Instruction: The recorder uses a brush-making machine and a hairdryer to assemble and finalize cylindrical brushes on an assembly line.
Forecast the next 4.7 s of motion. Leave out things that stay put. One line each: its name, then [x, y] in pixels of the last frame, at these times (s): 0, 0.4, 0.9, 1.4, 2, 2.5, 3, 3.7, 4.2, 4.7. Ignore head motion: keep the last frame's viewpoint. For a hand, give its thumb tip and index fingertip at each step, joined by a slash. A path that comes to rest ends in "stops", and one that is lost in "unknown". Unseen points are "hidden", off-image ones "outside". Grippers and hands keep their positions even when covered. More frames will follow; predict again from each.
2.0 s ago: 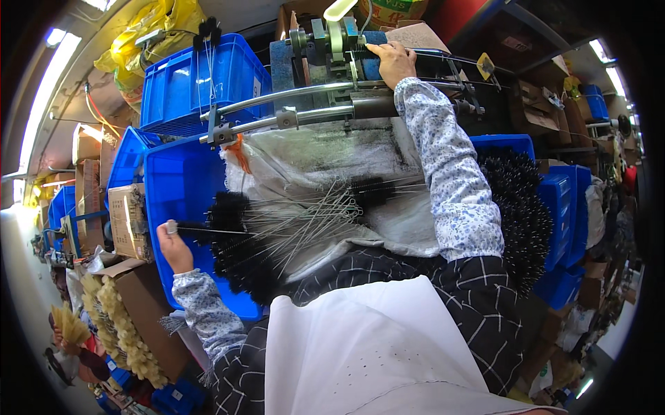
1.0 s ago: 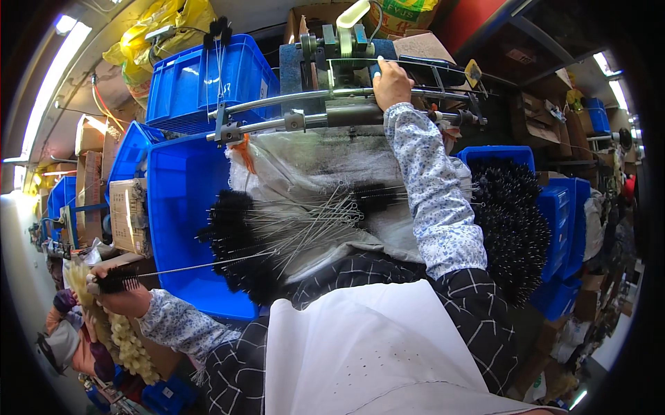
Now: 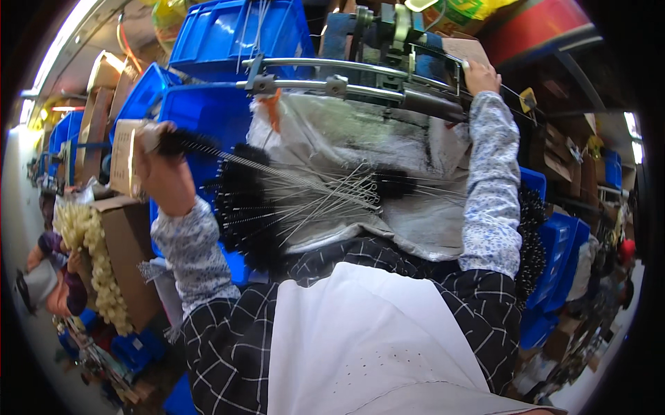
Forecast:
black bristle brush with wire handle: [192, 144] [274, 128] [424, 61] [419, 55] [421, 48] [403, 47] [379, 45] [381, 44] [435, 54] hidden
black bristle brush with wire handle: hidden hidden hidden [232, 169] [133, 167] [128, 182] [141, 168] [152, 157] [163, 150] [270, 127]
metal sliding carriage of the brush machine: [431, 106] [425, 105] [425, 105] [425, 105] [418, 104] [398, 99] [365, 96] [363, 96] [428, 104] [426, 104]
left hand: [146, 144]/[149, 129] [229, 114]/[238, 116] [219, 168]/[216, 163] [213, 159]/[213, 159] [103, 181]/[102, 167] [100, 197]/[97, 183] [110, 184]/[107, 168] [119, 171]/[116, 152] [127, 163]/[129, 143] [229, 110]/[238, 104]
right hand: [469, 65]/[471, 60] [453, 143]/[441, 131] [433, 66]/[433, 57] [437, 61]/[429, 49] [440, 70]/[447, 58] [425, 67]/[430, 54] [402, 56]/[403, 48] [398, 60]/[405, 47] [459, 62]/[460, 57] [459, 147]/[449, 133]

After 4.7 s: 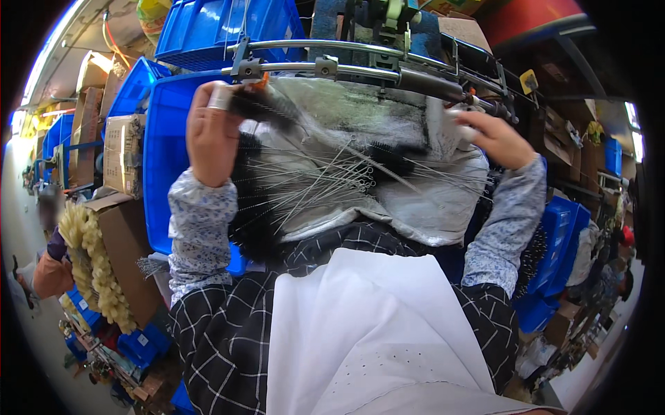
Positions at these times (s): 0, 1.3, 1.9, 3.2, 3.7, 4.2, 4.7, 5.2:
black bristle brush with wire handle: [262, 109] [418, 22] [414, 30] [387, 24] [419, 29] [449, 55] hidden hidden
black bristle brush with wire handle: hidden [228, 177] [192, 147] [148, 164] [159, 159] [219, 123] [370, 83] [426, 38]
metal sliding carriage of the brush machine: [429, 84] [429, 84] [407, 81] [374, 76] [415, 84] [436, 88] stops
left hand: [217, 93]/[228, 86] [207, 171]/[210, 174] [164, 142]/[170, 141] [117, 171]/[113, 158] [126, 166]/[121, 152] [174, 118]/[183, 110] [226, 134]/[229, 127] [192, 175]/[194, 177]
right hand: [464, 131]/[454, 116] [438, 41]/[434, 25] [435, 48]/[441, 36] [409, 38]/[412, 27] [441, 52]/[445, 39] [495, 84]/[489, 79] [392, 96]/[383, 81] [440, 48]/[438, 38]

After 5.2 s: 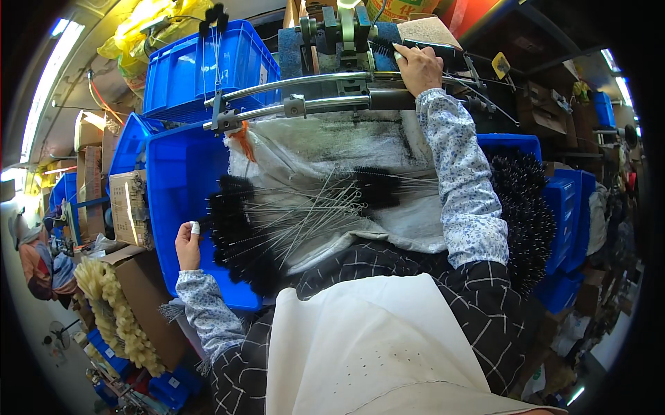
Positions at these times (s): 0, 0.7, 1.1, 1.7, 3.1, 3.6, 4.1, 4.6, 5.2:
black bristle brush with wire handle: [384, 50] [388, 43] [370, 46] [338, 47] hidden hidden hidden hidden hidden
black bristle brush with wire handle: [216, 225] [118, 244] [111, 265] [135, 245] [300, 170] [385, 49] [386, 49] [386, 49] [393, 43]
black bristle brush with wire handle: hidden hidden hidden hidden hidden [232, 195] [234, 194] [157, 203] [152, 215]
metal sliding carriage of the brush machine: [399, 99] [396, 99] [372, 100] [335, 103] [400, 99] stops
left hand: [195, 225]/[197, 226] [97, 253]/[98, 238] [88, 277]/[86, 263] [110, 251]/[105, 237] [253, 183]/[261, 175] [211, 194]/[209, 188] [215, 192]/[215, 188] [126, 215]/[125, 206] [121, 230]/[117, 218]
right hand: [400, 56]/[397, 46] [414, 60]/[420, 45] [395, 57]/[398, 43] [363, 53]/[364, 46] [329, 168]/[317, 164] [403, 55]/[399, 45] [403, 55]/[400, 46] [403, 55]/[399, 47] [416, 60]/[422, 45]

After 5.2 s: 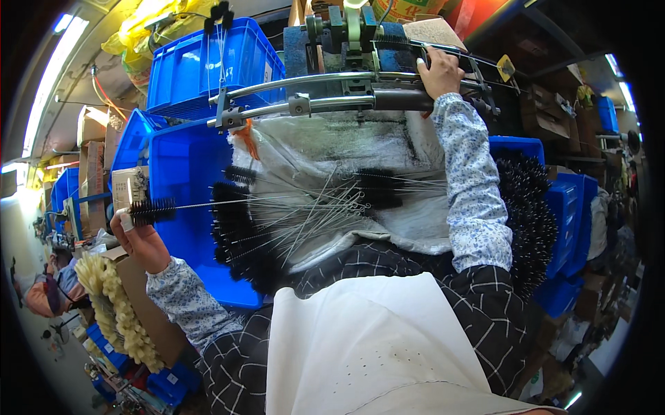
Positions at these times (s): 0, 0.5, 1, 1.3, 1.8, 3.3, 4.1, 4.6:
black bristle brush with wire handle: [400, 45] [379, 46] [357, 47] [347, 47] hidden hidden hidden hidden
black bristle brush with wire handle: [155, 211] [144, 220] [151, 210] [156, 206] [172, 191] [389, 51] [391, 44] [372, 46]
black bristle brush with wire handle: hidden hidden hidden hidden hidden [233, 226] [158, 205] [119, 247]
metal sliding carriage of the brush machine: [403, 100] [383, 99] [354, 102] [343, 103] [421, 95] [403, 101] [396, 101] [374, 102]
left hand: [123, 225]/[119, 213] [114, 235]/[112, 225] [119, 225]/[116, 213] [121, 222]/[116, 208] [157, 201]/[138, 192] [217, 223]/[215, 224] [124, 203]/[128, 195] [96, 252]/[91, 243]
right hand: [422, 62]/[428, 47] [403, 58]/[407, 44] [382, 57]/[383, 46] [373, 56]/[374, 46] [440, 52]/[441, 45] [404, 58]/[400, 47] [416, 62]/[420, 48] [398, 59]/[400, 45]

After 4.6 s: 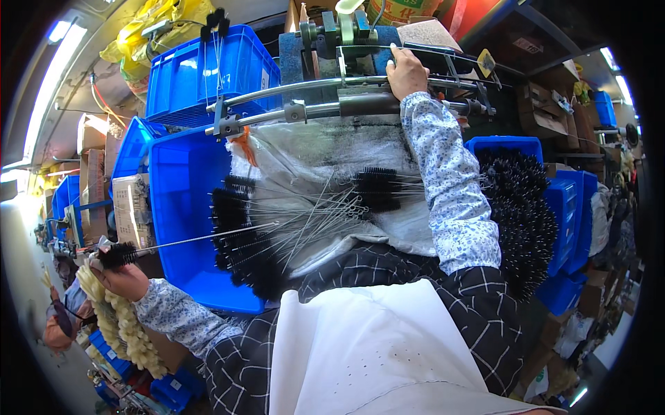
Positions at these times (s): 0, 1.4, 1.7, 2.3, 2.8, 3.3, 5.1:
black bristle brush with wire handle: [366, 50] [417, 98] hidden hidden hidden hidden hidden
black bristle brush with wire handle: [120, 255] [207, 172] [309, 165] [381, 53] [376, 38] [382, 47] [404, 44]
black bristle brush with wire handle: [240, 184] [240, 184] [240, 184] [239, 185] [241, 188] [177, 174] [168, 179]
metal sliding carriage of the brush machine: [369, 106] [399, 103] [399, 103] [399, 103] [399, 103] [388, 105] [405, 101]
left hand: [97, 260]/[92, 251] [168, 167]/[173, 158] [278, 164]/[280, 160] [222, 181]/[222, 182] [222, 180]/[220, 184] [155, 177]/[154, 172] [142, 185]/[138, 178]
right hand: [391, 62]/[393, 48] [459, 103]/[451, 95] [336, 166]/[327, 163] [398, 60]/[395, 50] [401, 52]/[387, 40] [407, 62]/[410, 48] [433, 45]/[435, 42]

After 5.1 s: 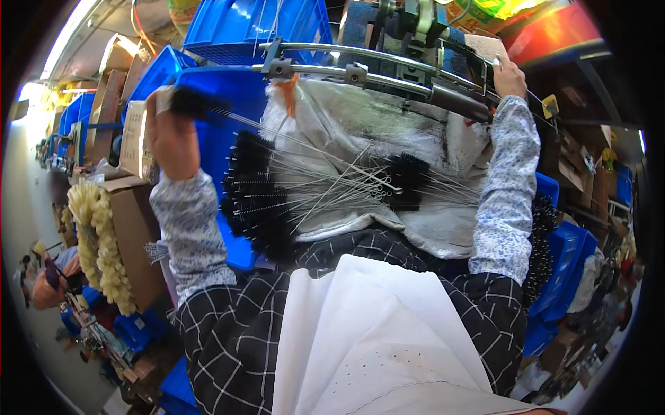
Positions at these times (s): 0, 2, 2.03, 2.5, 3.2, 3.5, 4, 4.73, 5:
black bristle brush with wire handle: [201, 105] [459, 47] [459, 47] [437, 42] [428, 40] [462, 49] hidden hidden hidden
black bristle brush with wire handle: hidden [193, 145] [188, 144] [129, 153] [159, 130] [181, 119] [347, 113] [447, 48] [447, 47]
metal sliding carriage of the brush machine: [457, 103] [445, 101] [444, 101] [421, 95] [408, 92] [449, 101] stops
left hand: [170, 103]/[168, 95] [174, 137]/[178, 135] [167, 139]/[170, 135] [103, 156]/[104, 147] [125, 131]/[128, 119] [160, 118]/[153, 108] [318, 88]/[327, 87] [319, 185]/[323, 180] [355, 204]/[359, 201]
right hand: [495, 62]/[497, 60] [474, 72]/[483, 61] [474, 72]/[483, 62] [455, 62]/[461, 50] [449, 58]/[451, 48] [480, 58]/[483, 57] [468, 150]/[457, 136] [458, 61]/[456, 50] [457, 60]/[454, 49]

